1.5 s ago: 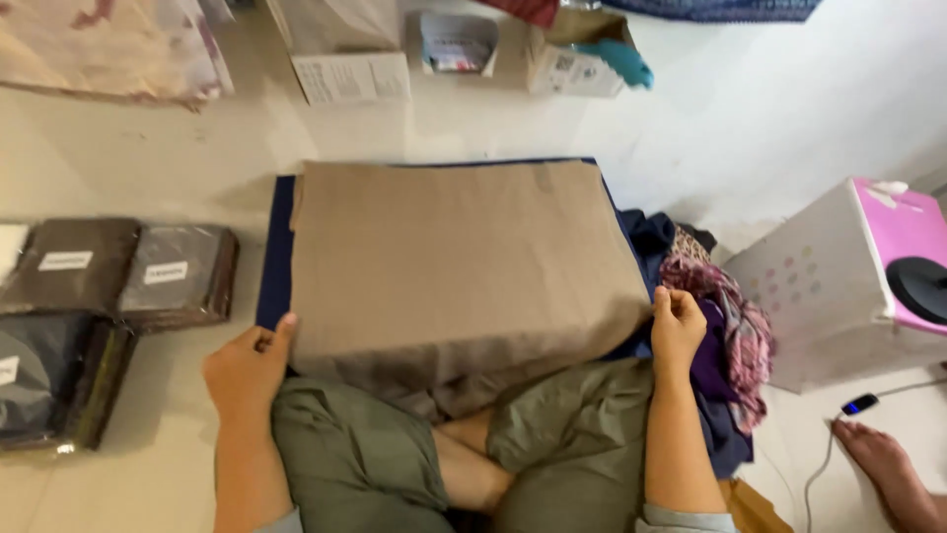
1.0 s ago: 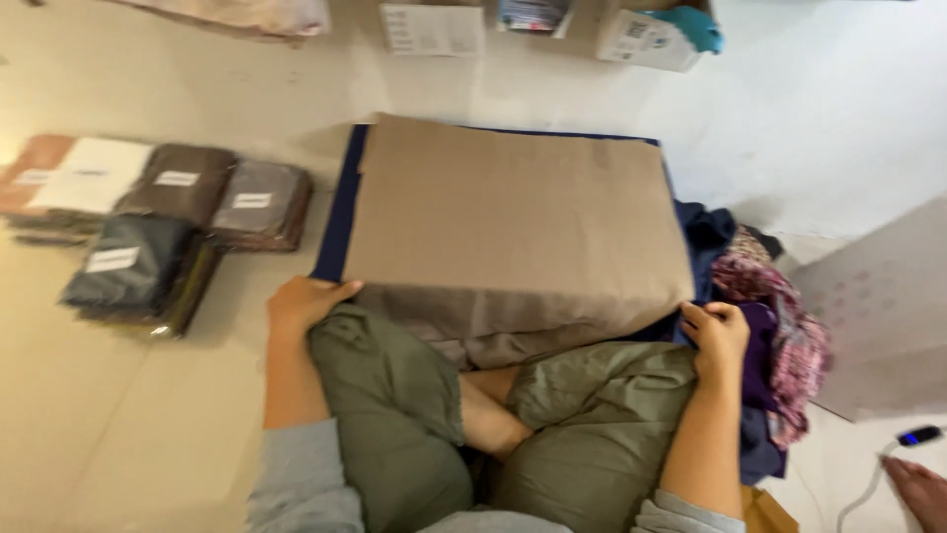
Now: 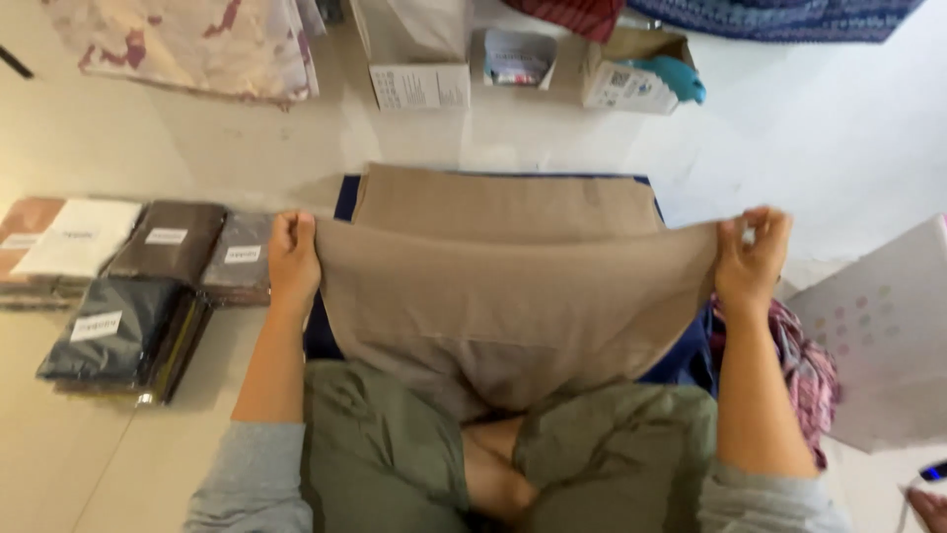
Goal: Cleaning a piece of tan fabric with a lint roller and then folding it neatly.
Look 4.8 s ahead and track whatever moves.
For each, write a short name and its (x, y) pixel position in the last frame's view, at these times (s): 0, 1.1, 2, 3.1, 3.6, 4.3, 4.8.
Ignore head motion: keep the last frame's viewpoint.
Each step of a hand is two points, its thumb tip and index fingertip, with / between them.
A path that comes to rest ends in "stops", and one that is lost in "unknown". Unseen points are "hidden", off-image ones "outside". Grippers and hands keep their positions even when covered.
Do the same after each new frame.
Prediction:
tan fabric: (511, 281) (497, 270) (500, 280) (509, 261) stops
teal lint roller: (666, 74) (666, 74) (666, 74) (653, 66) (440, 304) (447, 311) (416, 182)
left hand: (304, 216)/(310, 224) (345, 180)/(331, 192) (335, 292)/(329, 301) (301, 233)/(292, 229) (284, 227)/(287, 228) (322, 226)/(320, 221) (397, 252)/(385, 232)
right hand: (733, 223)/(751, 219) (685, 196)/(692, 198) (668, 293)/(703, 284) (658, 76)/(678, 49) (475, 333)/(472, 294) (468, 361)/(469, 319) (423, 213)/(430, 189)

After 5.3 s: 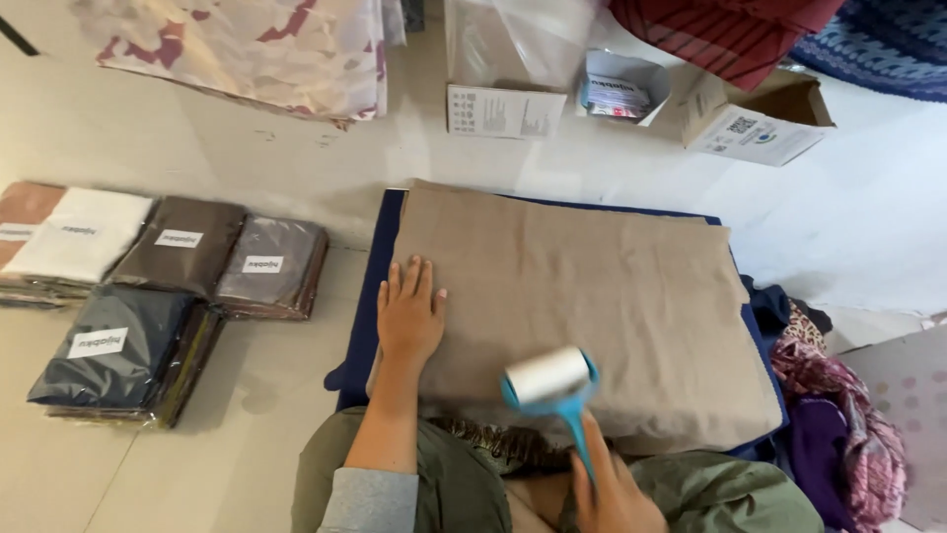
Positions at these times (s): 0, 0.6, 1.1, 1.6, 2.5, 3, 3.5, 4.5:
teal lint roller: (556, 394) (545, 208) (618, 414) (607, 212) (677, 245) (707, 367) (723, 289) (799, 139)
left hand: (442, 294)/(428, 265) (445, 294)/(429, 267) (444, 293)/(427, 262) (444, 293)/(427, 262) (441, 296)/(425, 268) (437, 293)/(419, 262) (432, 298)/(415, 267) (382, 288)/(375, 267)
right hand: (574, 462)/(587, 404) (545, 248)/(557, 219) (632, 482)/(654, 433) (608, 248)/(623, 221) (682, 287)/(698, 260) (716, 440)/(739, 391) (728, 336)/(748, 304) (878, 173)/(852, 148)

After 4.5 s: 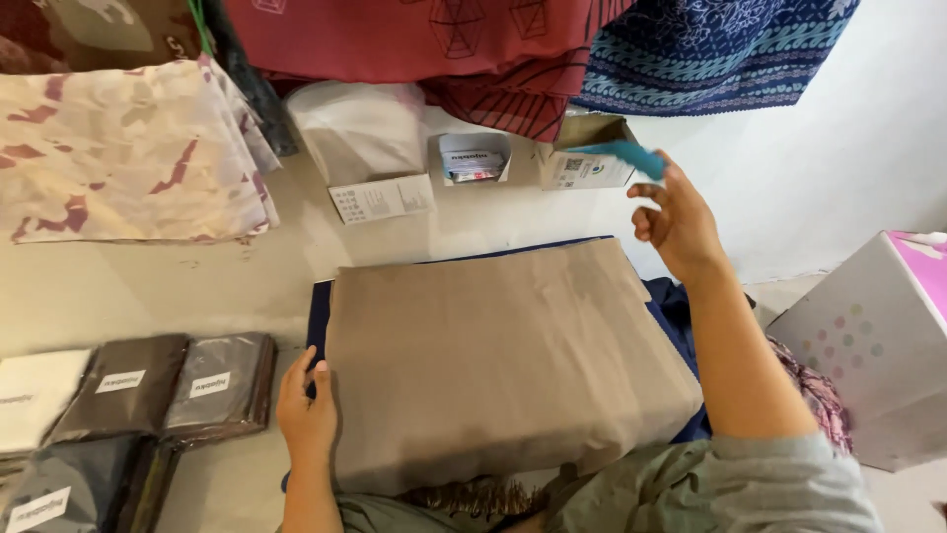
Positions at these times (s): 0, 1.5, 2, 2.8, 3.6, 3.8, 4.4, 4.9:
tan fabric: (496, 363) (501, 376) (497, 377) (500, 376) (499, 378) (501, 379) (484, 326) (483, 323)
left hand: (320, 365)/(313, 349) (324, 477)/(311, 491) (325, 488)/(300, 494) (324, 485)/(310, 483) (319, 477)/(313, 488) (310, 463)/(310, 467) (315, 334)/(306, 344) (320, 347)/(295, 343)
right hand: (667, 172)/(652, 158) (683, 401)/(709, 396) (677, 403)/(704, 391) (684, 397)/(705, 387) (684, 399)/(704, 381) (694, 385)/(699, 370) (632, 281)/(627, 278) (636, 307)/(656, 280)

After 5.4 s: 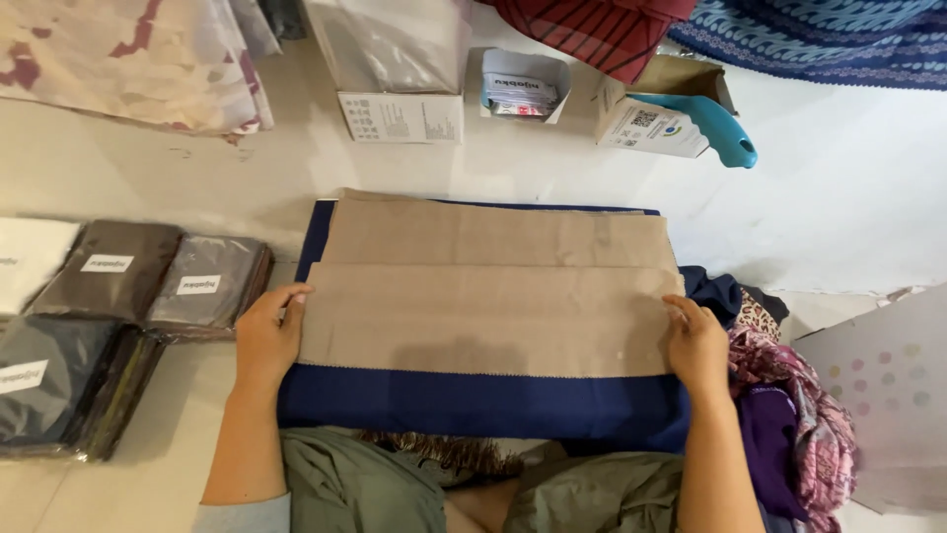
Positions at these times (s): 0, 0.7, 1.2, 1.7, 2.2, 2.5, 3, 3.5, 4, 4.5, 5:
teal lint roller: (707, 120) (707, 120) (707, 120) (684, 107) (489, 297) (330, 302) (537, 334) (493, 319) (629, 317) (559, 349) (689, 386)
left hand: (298, 294)/(310, 284) (394, 316)/(395, 299) (376, 304)/(364, 279) (383, 311)/(362, 273) (244, 285)/(265, 257) (231, 290)/(252, 264) (372, 306)/(365, 276) (361, 308)/(356, 276) stops
right hand: (677, 316)/(665, 301) (578, 317)/(578, 293) (635, 317)/(655, 292) (689, 118)/(717, 94) (555, 337)/(556, 304) (381, 324)/(364, 302) (595, 357)/(577, 332) (544, 332)/(524, 305) (684, 331)/(656, 304) (611, 357)/(588, 332) (744, 400)/(712, 369)

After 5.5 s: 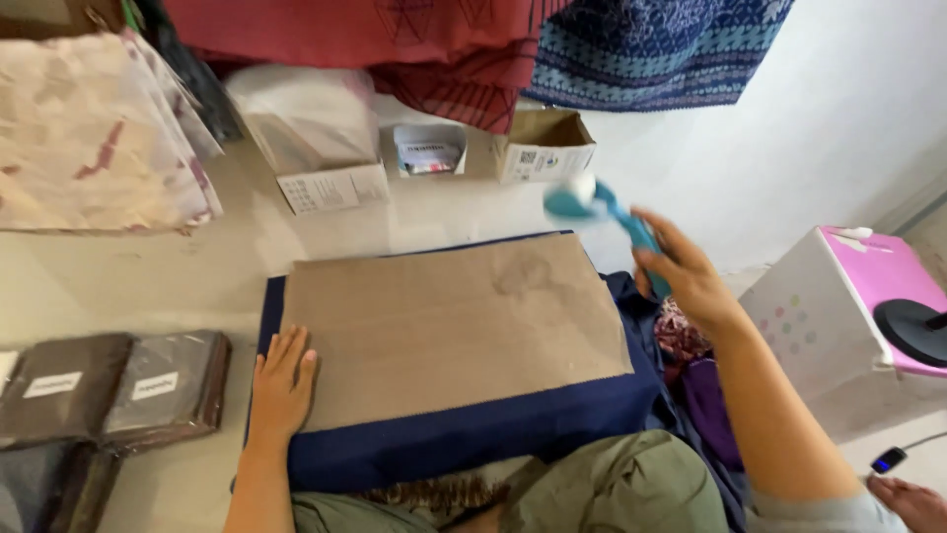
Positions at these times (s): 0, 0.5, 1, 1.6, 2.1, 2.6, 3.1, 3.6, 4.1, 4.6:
tan fabric: (451, 329) (451, 329) (456, 314) (458, 306) (457, 307) (455, 303) (453, 307) (451, 305) (449, 299) (449, 297)
teal lint roller: (604, 210) (566, 142) stops
left hand: (311, 355)/(306, 330) (275, 425)/(303, 390) (290, 388)/(297, 390) (286, 341)/(290, 346) (285, 337)/(291, 345) (284, 338)/(288, 346) (282, 338)/(287, 346) (282, 338)/(286, 345) (274, 338)/(279, 344) (272, 328)/(277, 339)
right hand: (640, 250)/(631, 213) (614, 183)/(606, 164) (547, 374)/(536, 352) (555, 356)/(542, 348) (522, 371)/(518, 345) (507, 379)/(509, 342) (518, 349)/(507, 336) (509, 357)/(493, 336) (597, 329)/(583, 317) (620, 297)/(618, 294)

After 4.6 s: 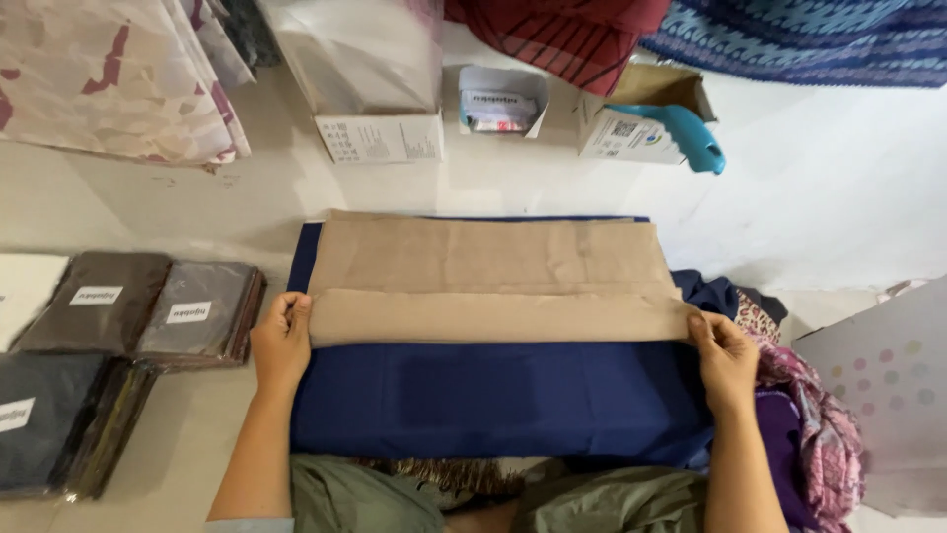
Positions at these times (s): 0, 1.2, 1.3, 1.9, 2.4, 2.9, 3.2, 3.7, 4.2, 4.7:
tan fabric: (496, 281) (488, 283) (487, 281) (489, 313) (499, 529) outside outside (511, 498) (490, 340) (484, 363)
left hand: (303, 292)/(307, 302) (341, 266)/(327, 271) (341, 266)/(326, 271) (302, 280)/(291, 286) (215, 500)/(207, 505) outside outside (218, 343)/(214, 339) (329, 241)/(323, 241) (318, 248)/(309, 229)
right hand: (695, 318)/(693, 313) (657, 269)/(658, 266) (653, 267)/(654, 267) (689, 300)/(692, 287) (773, 497)/(776, 483) outside outside/(762, 531) (815, 352)/(815, 353) (655, 246)/(660, 242) (672, 245)/(682, 236)

